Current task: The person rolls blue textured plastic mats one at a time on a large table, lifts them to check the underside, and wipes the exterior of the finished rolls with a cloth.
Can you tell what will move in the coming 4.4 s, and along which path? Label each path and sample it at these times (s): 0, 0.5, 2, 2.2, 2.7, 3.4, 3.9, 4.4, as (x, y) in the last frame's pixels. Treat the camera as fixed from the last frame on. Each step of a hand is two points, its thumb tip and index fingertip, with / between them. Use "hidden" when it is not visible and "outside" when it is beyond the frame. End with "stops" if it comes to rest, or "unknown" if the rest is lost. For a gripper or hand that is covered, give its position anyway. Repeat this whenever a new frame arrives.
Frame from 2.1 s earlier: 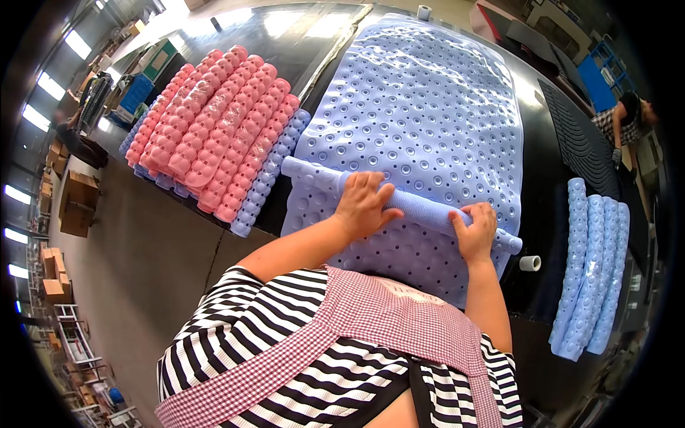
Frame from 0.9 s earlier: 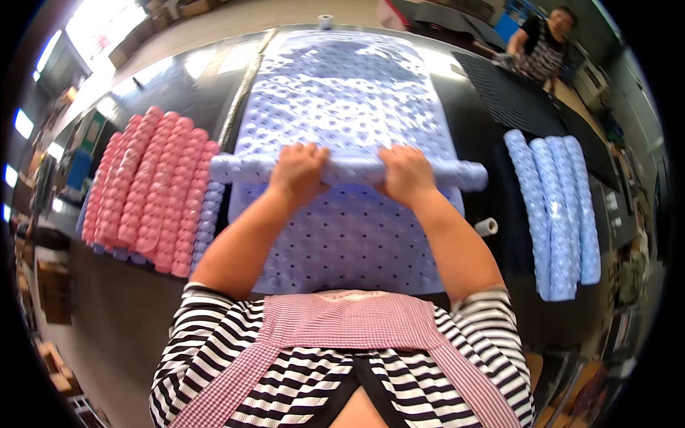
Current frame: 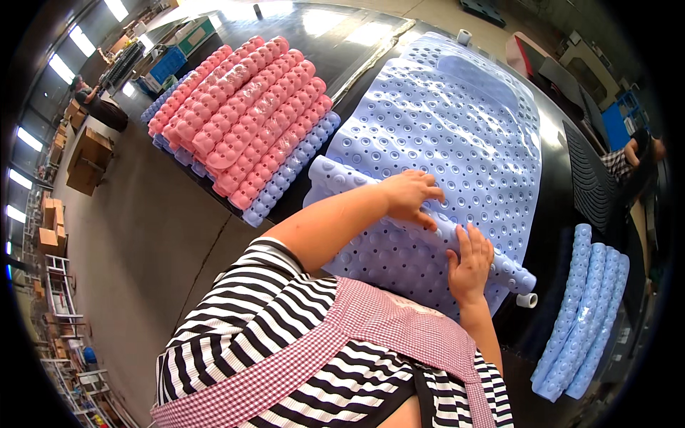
blue textured bath mat: (433, 187) (447, 177) (413, 230) (413, 235) (412, 241) (438, 194) (446, 174) (416, 254)
left hand: (434, 229)/(439, 199) (433, 215)/(439, 173) (318, 195)/(305, 186) (310, 204)/(298, 188) (309, 206)/(297, 192) (435, 186)/(429, 165) (403, 188)/(430, 153) (374, 269)/(405, 241)
right hand: (446, 251)/(458, 228) (463, 189)/(478, 193) (495, 292)/(517, 281) (498, 295)/(517, 288) (459, 299)/(472, 279) (439, 228)/(461, 205) (450, 203)/(465, 178) (411, 289)/(438, 260)

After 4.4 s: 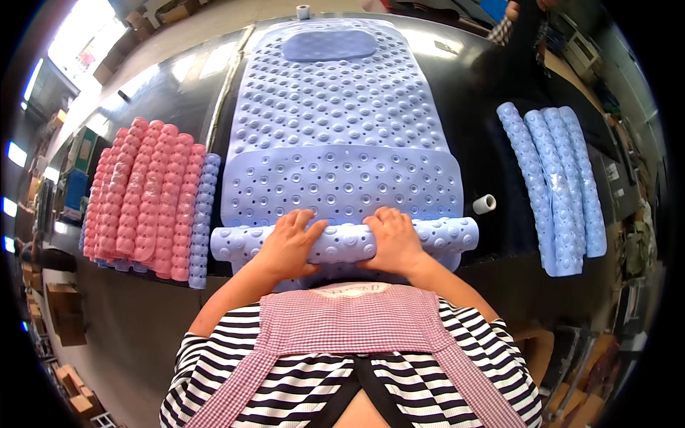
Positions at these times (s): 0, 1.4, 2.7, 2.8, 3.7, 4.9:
blue textured bath mat: (344, 230) (348, 202) (365, 201) (350, 203) (344, 199) (340, 190)
small roll of clear wrapping film: (484, 204) (484, 204) (502, 199) (503, 181) (368, 189) (348, 153)
left hand: (316, 265)/(324, 225) (343, 234)/(350, 186) (337, 228)/(353, 187) (327, 232)/(341, 190) (362, 202)/(364, 197) (319, 231)/(321, 209)
right hand: (362, 262)/(369, 223) (352, 188)/(361, 184) (508, 200)/(506, 194) (503, 179)/(501, 168) (353, 187)/(356, 184) (342, 151)/(338, 143)

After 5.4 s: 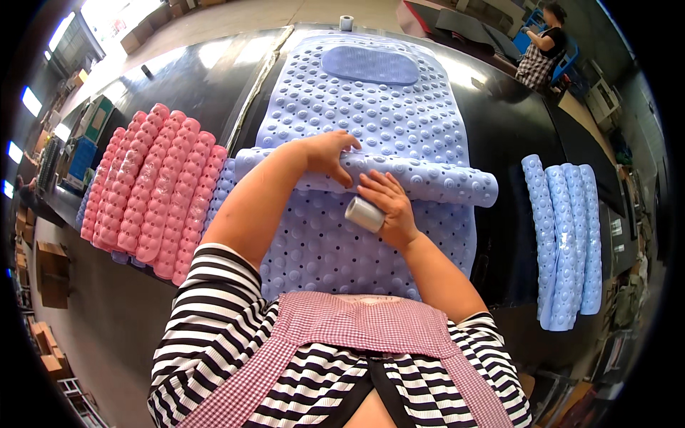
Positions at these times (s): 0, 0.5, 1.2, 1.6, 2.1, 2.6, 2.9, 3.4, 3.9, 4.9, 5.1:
blue textured bath mat: (366, 171) (365, 136) (363, 187) (350, 146) (338, 110) (344, 103) (358, 128) (432, 148) (584, 219) (590, 234) (592, 241)
small roll of clear wrapping film: (365, 214) (377, 99) (378, 223) (363, 168) (352, 102) (396, 174) (502, 238) (500, 246) stops
left hand: (344, 184)/(354, 151) (347, 150)/(360, 115) (334, 205)/(337, 171) (328, 137)/(329, 129) (328, 128)/(329, 88) (328, 113)/(329, 84) (363, 134)/(344, 119) (451, 175)/(448, 170) (574, 295)/(590, 252) (273, 286)/(263, 277) (234, 280)/(221, 276)
right hand: (364, 207)/(360, 189) (375, 97)/(369, 101) (369, 223)/(366, 201) (359, 170)/(354, 155) (348, 102)/(344, 95) (394, 173)/(381, 165) (509, 239)/(505, 239) (471, 281)/(471, 260) (536, 349)/(554, 326) (596, 301)/(602, 300) (511, 276)/(516, 252)

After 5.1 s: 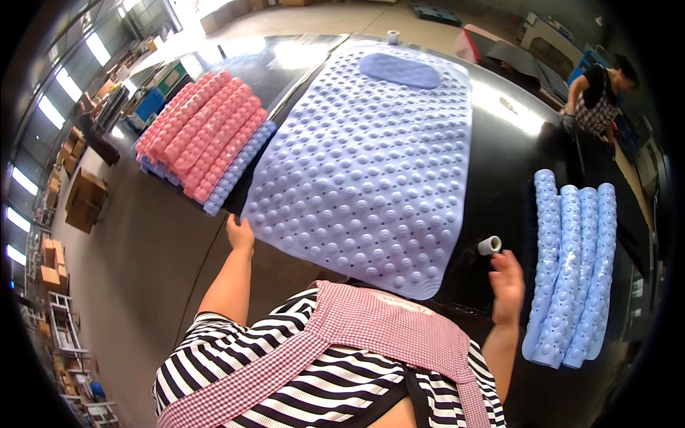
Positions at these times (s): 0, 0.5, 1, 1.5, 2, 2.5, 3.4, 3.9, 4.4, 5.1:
blue textured bath mat: (375, 155) (360, 160) (356, 158) (349, 155) (346, 144) (326, 54) (367, 114) (370, 124) (365, 132) (343, 124)
left hand: (245, 219)/(236, 214) (245, 220)/(248, 213) (252, 209)/(258, 206) (235, 199)/(252, 192) (223, 145)/(241, 138) unknown
right hand: (494, 274)/(505, 252) (446, 268)/(462, 263) (450, 268)/(467, 267) (475, 248)/(469, 240) (503, 210)/(494, 205) unknown

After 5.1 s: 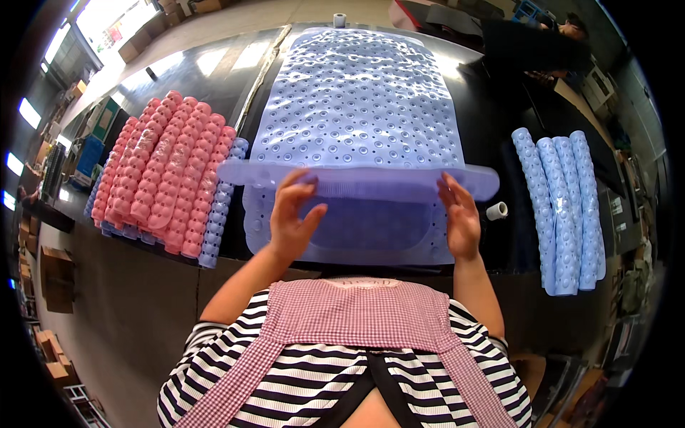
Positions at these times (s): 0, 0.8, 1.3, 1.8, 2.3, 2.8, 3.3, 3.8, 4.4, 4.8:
left hand: (323, 208)/(310, 179) (331, 205)/(326, 176) (333, 206)/(330, 178) (333, 207)/(328, 179) (335, 213)/(335, 189) (323, 233)/(329, 217) (327, 233)/(326, 220) (331, 209)/(319, 202) (321, 219)/(313, 212) (318, 213)/(293, 205)
right hand: (458, 207)/(448, 181) (404, 201)/(411, 168) (419, 180)/(429, 161) (419, 179)/(424, 159) (394, 213)/(388, 192) (396, 237)/(397, 215) (397, 236)/(402, 223) (395, 213)/(410, 213) (397, 224)/(408, 221) (412, 224)/(410, 214)

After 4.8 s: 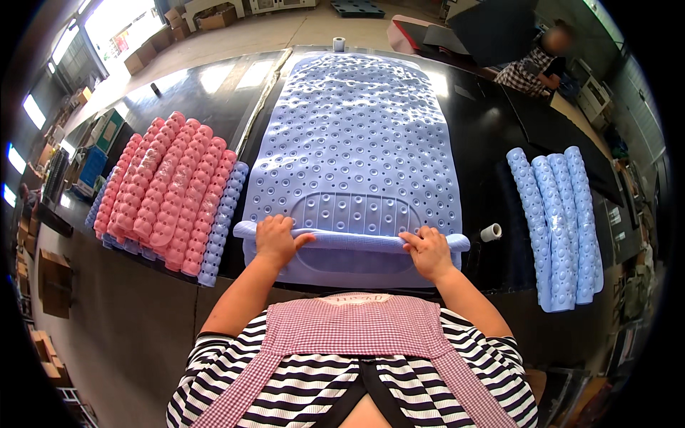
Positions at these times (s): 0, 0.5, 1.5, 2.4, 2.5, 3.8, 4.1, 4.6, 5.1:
blue textured bath mat: (353, 153) (354, 153) (355, 155) (358, 140) (356, 138) (358, 121) (351, 172) (346, 160) (354, 139)
left hand: (314, 238)/(290, 229) (313, 232)/(291, 230) (335, 213)/(328, 204) (354, 173)/(344, 164) (353, 170)/(344, 162) (355, 171)/(347, 149) (358, 251)/(355, 223) (373, 198)/(365, 189) (367, 194)/(366, 162)
right hand: (406, 248)/(404, 239) (402, 243)/(417, 239) (406, 221)/(417, 213) (390, 193)/(403, 184) (389, 190)/(402, 179) (388, 172)/(411, 155) (394, 249)/(413, 227) (390, 217)/(396, 194) (383, 165)/(389, 163)

